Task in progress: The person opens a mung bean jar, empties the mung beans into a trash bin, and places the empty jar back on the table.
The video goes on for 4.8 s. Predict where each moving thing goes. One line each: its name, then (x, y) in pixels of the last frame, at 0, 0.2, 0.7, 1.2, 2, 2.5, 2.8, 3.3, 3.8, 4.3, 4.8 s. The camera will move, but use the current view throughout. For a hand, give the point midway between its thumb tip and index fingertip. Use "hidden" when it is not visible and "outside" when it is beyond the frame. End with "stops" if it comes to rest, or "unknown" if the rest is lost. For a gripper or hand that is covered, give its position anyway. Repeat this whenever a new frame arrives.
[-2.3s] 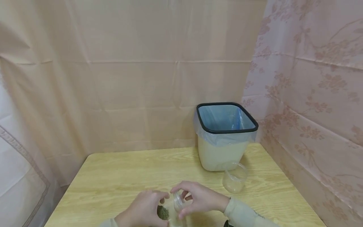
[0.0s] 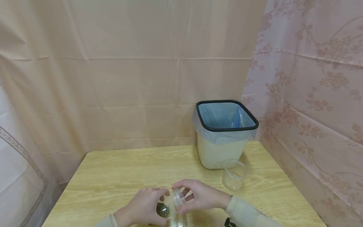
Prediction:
clear round jar lid: (179, 199) (179, 199) (180, 201) (181, 201) (180, 200) (181, 200) (181, 199) (184, 200) (184, 199) (185, 199) (189, 196)
right hand: (177, 199) (177, 202) (178, 204) (179, 203) (178, 196) (180, 197) (181, 198) (184, 198) (185, 195) (190, 194) (193, 191)

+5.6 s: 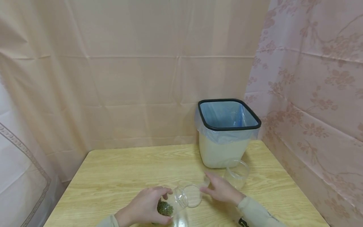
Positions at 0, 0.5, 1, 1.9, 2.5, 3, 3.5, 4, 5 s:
clear plastic mung bean jar: (170, 204) (170, 204) (170, 204) (171, 205) (171, 205) (172, 203) (172, 196) (177, 181) (191, 139)
left hand: (173, 206) (173, 206) (174, 207) (175, 206) (174, 206) (174, 205) (173, 198) (180, 184) (194, 142)
right hand: (203, 179) (204, 187) (204, 193) (205, 194) (205, 193) (205, 193) (207, 187) (217, 172) (242, 123)

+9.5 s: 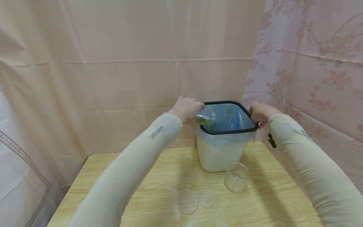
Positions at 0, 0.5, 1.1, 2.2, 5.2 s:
clear plastic mung bean jar: (202, 116) (203, 115) (205, 117) (207, 116) (212, 114)
left hand: (200, 119) (201, 118) (201, 118) (201, 119) (210, 111)

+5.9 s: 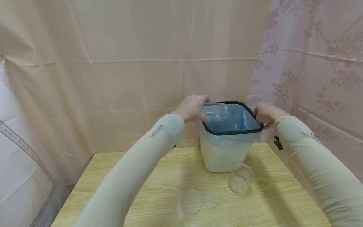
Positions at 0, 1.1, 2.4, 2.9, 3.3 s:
clear plastic mung bean jar: (213, 112) (212, 120) (209, 116) (206, 116) hidden
left hand: (210, 111) (209, 117) (206, 117) (203, 119) unknown

